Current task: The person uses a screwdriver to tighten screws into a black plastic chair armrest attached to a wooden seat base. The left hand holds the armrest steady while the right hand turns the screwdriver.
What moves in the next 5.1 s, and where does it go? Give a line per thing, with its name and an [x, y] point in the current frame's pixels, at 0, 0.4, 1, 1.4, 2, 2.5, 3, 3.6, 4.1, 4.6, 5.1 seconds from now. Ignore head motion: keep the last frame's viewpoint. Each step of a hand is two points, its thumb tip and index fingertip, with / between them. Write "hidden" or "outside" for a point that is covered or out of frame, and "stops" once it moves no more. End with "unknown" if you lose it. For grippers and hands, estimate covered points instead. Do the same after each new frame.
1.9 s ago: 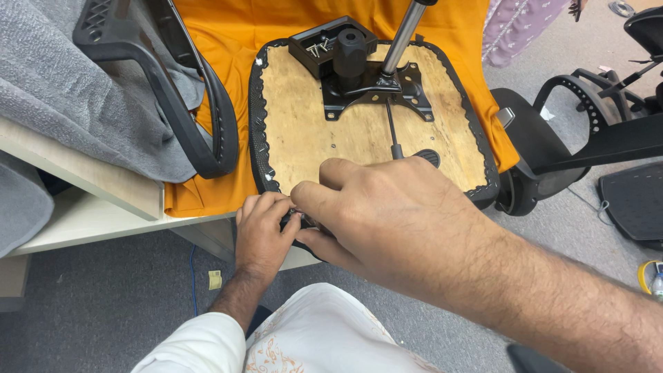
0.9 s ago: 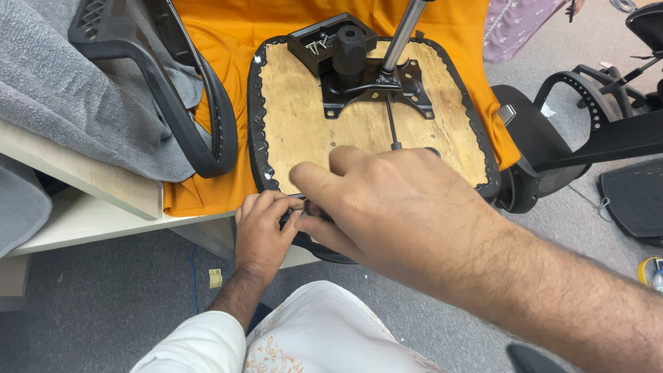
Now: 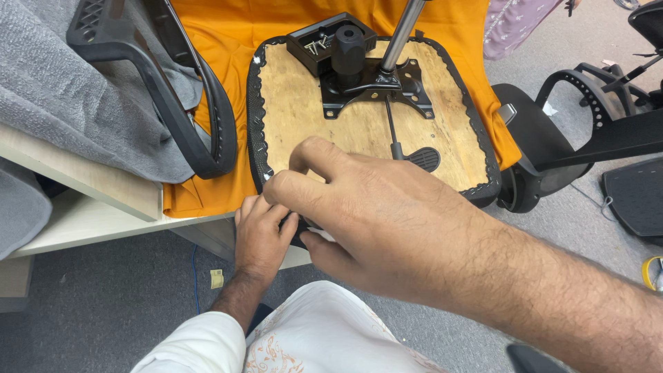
black-handled screwdriver: [311, 224] hidden hidden hidden [309, 226] [314, 219] [319, 212] [319, 208] [318, 211] [315, 218] [316, 209]
right hand: [314, 240]/[281, 199] [302, 236]/[264, 196] [302, 244]/[274, 208] [307, 243]/[272, 213] [307, 240]/[266, 201] [303, 251]/[267, 214] [318, 231]/[298, 198] [309, 232]/[296, 190] [309, 234]/[297, 197] [306, 238]/[289, 203] [305, 232]/[294, 185]

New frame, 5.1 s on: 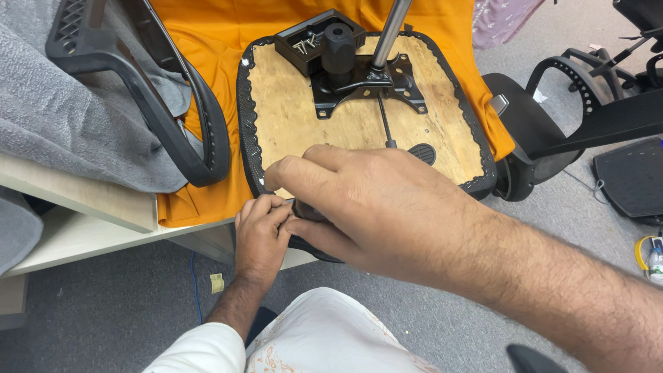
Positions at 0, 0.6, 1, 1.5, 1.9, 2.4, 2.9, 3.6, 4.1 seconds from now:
black-handled screwdriver: [307, 211] [305, 213] [304, 216] [308, 227] [308, 212] [315, 216] [314, 221] hidden hidden
right hand: [297, 236]/[283, 188] [301, 236]/[274, 201] [300, 242]/[282, 200] [300, 248]/[268, 216] [302, 241]/[281, 189] [311, 236]/[294, 202] [319, 236]/[283, 212] [331, 242]/[287, 230] [329, 242]/[283, 228]

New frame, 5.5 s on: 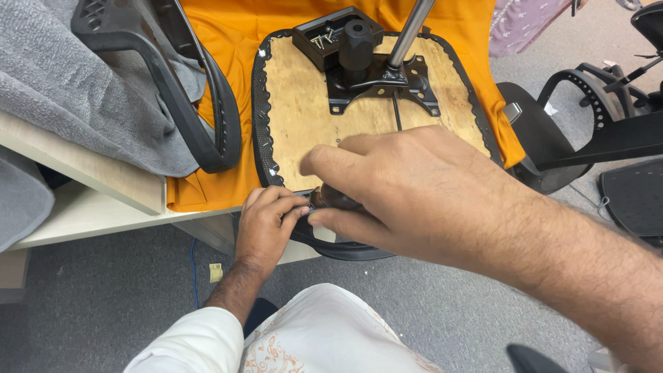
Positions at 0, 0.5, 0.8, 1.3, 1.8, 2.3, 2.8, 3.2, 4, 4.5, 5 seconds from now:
black-handled screwdriver: [331, 198] [321, 180] [318, 196] [321, 175] [320, 175] [321, 178] [321, 186] [317, 197] [331, 170] [348, 152] [338, 167]
left hand: [305, 210]/[305, 202] [307, 210]/[305, 201] [304, 207]/[300, 202] [308, 210]/[303, 200] [309, 211]/[303, 204] [307, 210]/[302, 202] [310, 209]/[302, 201] [310, 211]/[302, 202] [308, 208]/[301, 195] stops
right hand: [336, 226]/[334, 179] [322, 205]/[306, 157] [309, 223]/[283, 178] [324, 201]/[290, 159] [326, 202]/[288, 165] [320, 207]/[303, 157] [329, 207]/[292, 172] [312, 218]/[298, 186] [321, 190]/[308, 146] [338, 160]/[348, 122] [340, 178]/[329, 155]

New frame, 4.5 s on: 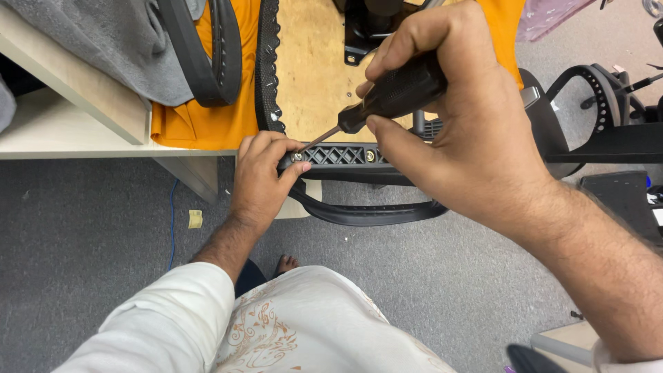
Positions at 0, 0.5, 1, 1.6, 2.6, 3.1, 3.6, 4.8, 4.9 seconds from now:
black-handled screwdriver: [385, 99] [370, 116] [358, 143] [347, 151] [325, 154] [321, 143] [320, 140] [312, 141] [320, 132]
right hand: [368, 109]/[396, 58] [366, 133]/[367, 96] [363, 151]/[357, 141] [342, 175]/[334, 143] [316, 177]/[317, 119] [307, 168]/[302, 116] [320, 164]/[278, 108] [284, 169]/[260, 99] [297, 163]/[291, 96]

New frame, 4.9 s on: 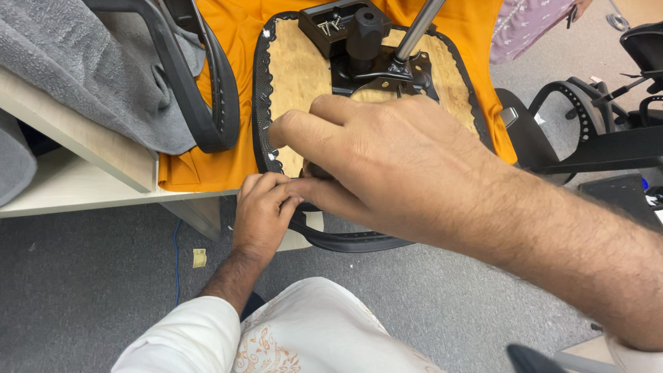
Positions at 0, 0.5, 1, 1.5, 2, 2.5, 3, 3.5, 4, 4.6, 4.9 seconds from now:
black-handled screwdriver: [315, 171] [294, 196] [354, 136] [350, 129] [344, 135] [328, 176] [334, 173] [340, 169] [355, 141] stops
right hand: [296, 199]/[288, 143] [292, 214]/[268, 175] [347, 153]/[335, 100] [344, 148]/[337, 98] [337, 154]/[327, 111] [322, 198]/[329, 161] [328, 215]/[285, 184] [333, 193]/[314, 145] [347, 153]/[354, 107] [350, 154]/[347, 113] [359, 157]/[350, 126]

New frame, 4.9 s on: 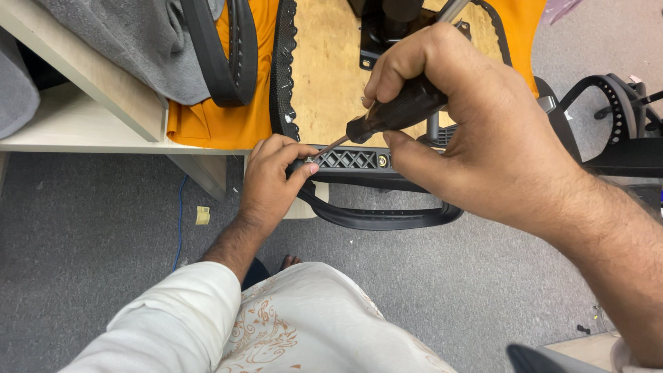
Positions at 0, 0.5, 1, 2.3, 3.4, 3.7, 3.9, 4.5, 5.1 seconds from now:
black-handled screwdriver: [394, 110] [365, 145] [352, 156] [345, 142] [339, 153] [335, 146] [344, 141] hidden hidden
right hand: [396, 130]/[394, 89] [372, 165]/[351, 146] [339, 186]/[342, 139] [334, 169]/[346, 112] [332, 175]/[287, 109] [332, 167]/[299, 110] [327, 176]/[281, 79] [330, 186]/[306, 126] [325, 196]/[302, 151]

